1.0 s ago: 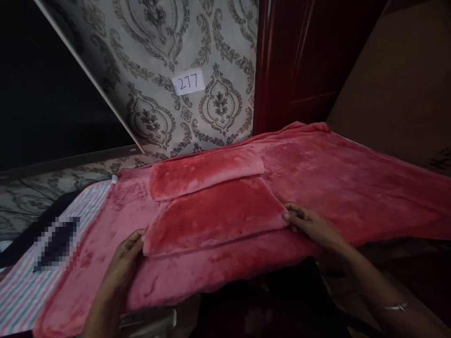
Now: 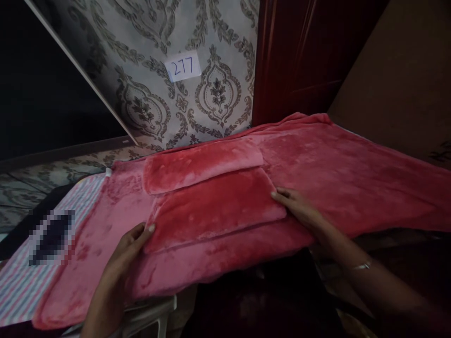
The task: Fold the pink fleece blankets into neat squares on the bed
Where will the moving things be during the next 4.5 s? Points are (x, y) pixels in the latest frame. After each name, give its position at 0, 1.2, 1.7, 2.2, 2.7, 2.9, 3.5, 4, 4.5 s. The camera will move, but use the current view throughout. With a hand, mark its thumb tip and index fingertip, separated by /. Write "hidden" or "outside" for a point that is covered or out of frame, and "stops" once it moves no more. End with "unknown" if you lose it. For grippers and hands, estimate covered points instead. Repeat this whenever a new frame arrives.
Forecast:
folded pink fleece blanket: (209, 191) (212, 191) (218, 193) (214, 191) (213, 192) (213, 191) (211, 195) (212, 194) (213, 198)
left hand: (158, 226)/(158, 229) (148, 245)/(152, 237) (155, 237)/(155, 242) (161, 198)/(158, 196) (159, 206)/(160, 199) (163, 203)/(162, 195) (151, 199)/(152, 196) (154, 201)/(152, 193) (154, 202)/(151, 193)
right hand: (268, 192)/(266, 198) (280, 209)/(285, 214) unknown

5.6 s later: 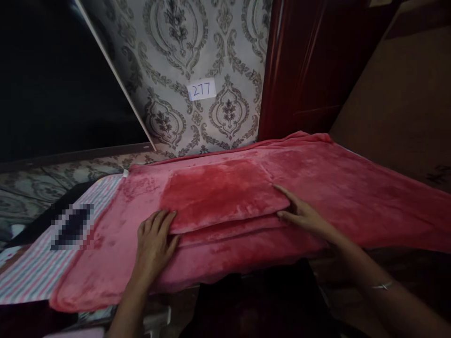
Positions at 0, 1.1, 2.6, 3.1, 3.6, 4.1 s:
left hand: (176, 231)/(175, 213) (229, 195)/(234, 183) (251, 174)/(253, 161) (228, 202)/(230, 181) (208, 218)/(202, 196) (185, 232)/(180, 211)

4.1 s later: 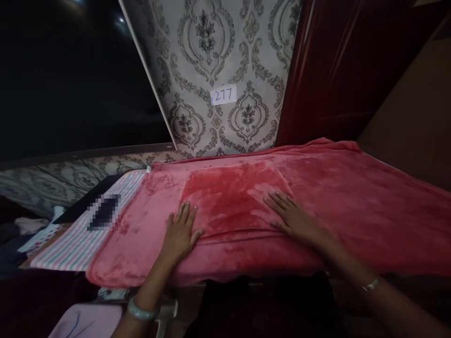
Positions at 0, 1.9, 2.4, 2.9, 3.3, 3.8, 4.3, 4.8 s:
folded pink fleece blanket: (235, 199) (252, 217) (247, 217) (244, 214) (245, 215) (248, 212) (248, 209) (251, 209)
left hand: (200, 227)/(196, 208) (200, 178)/(202, 182) (199, 178)/(201, 185) (205, 180)/(204, 184) (200, 183)/(205, 189) (202, 193)/(202, 197) (202, 204)/(201, 209) (201, 217)/(197, 221)
right hand: (269, 220)/(263, 200) (276, 173)/(280, 178) (279, 171)/(288, 178) (281, 175)/(284, 181) (289, 175)/(288, 183) (293, 192)/(294, 199) (297, 200)/(296, 206) (307, 214)/(308, 219)

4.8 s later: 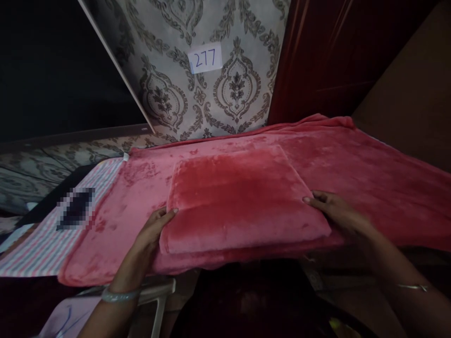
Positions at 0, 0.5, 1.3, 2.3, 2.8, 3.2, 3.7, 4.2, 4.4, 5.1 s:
folded pink fleece blanket: (238, 197) (237, 198) (236, 199) (236, 199) (256, 133) (232, 174) (233, 174) (232, 182) (229, 179) (229, 179)
left hand: (183, 211)/(180, 214) (183, 215)/(183, 214) (170, 224)/(168, 213) (168, 237)/(174, 220) (131, 138)/(127, 138) (180, 138)/(182, 140) (187, 168)/(179, 158) (183, 176)/(180, 170) (177, 172)/(171, 168) (207, 178)/(210, 166)
right hand: (298, 200)/(298, 203) (303, 209)/(302, 210) (313, 221)/(314, 204) (310, 223)/(301, 203) (362, 104)/(359, 112) (272, 138)/(272, 142) (272, 158)/(273, 148) (273, 161)/(270, 156) (275, 159)/(273, 153) (202, 220)/(186, 208)

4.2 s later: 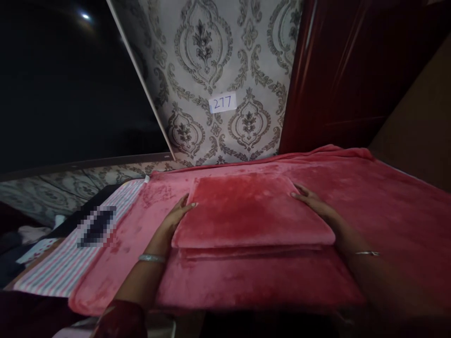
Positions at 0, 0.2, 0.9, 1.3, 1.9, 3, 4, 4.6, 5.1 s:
left hand: (199, 201)/(196, 194) (193, 197)/(187, 192) (221, 204)/(224, 192) (214, 193)/(213, 182) (245, 230)/(243, 213) (246, 240)/(258, 222) (296, 257)/(311, 238) (299, 256)/(312, 240) (284, 219)/(294, 211)
right hand: (288, 191)/(284, 185) (290, 189)/(287, 182) (215, 250)/(199, 235) (214, 247)/(198, 232) (236, 197)/(225, 197) (248, 181)/(243, 172) (261, 179)/(256, 173) (269, 171)/(266, 164) (248, 238)/(233, 227)

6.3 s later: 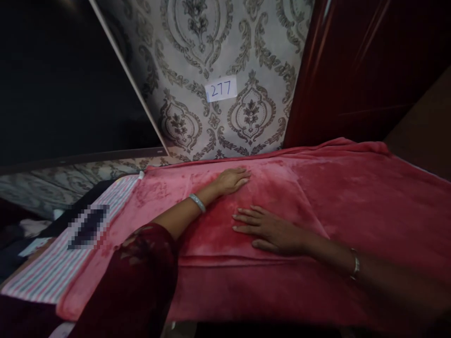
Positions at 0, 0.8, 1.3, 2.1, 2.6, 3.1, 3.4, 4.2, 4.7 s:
folded pink fleece blanket: (247, 210) (247, 210) (247, 210) (247, 210) (247, 228) (245, 220) (247, 219) (241, 219) (241, 218)
left hand: (247, 182)/(250, 177) (225, 192)/(230, 181) (207, 176)/(210, 174) (189, 231)/(185, 213) (184, 247)/(185, 235) (178, 248)/(181, 235) (181, 260)/(171, 230) (183, 253)/(179, 234) (176, 251)/(174, 240)
right hand: (251, 248)/(233, 231) (205, 265)/(185, 252) (203, 263)/(186, 249) (232, 263)/(216, 247) unknown

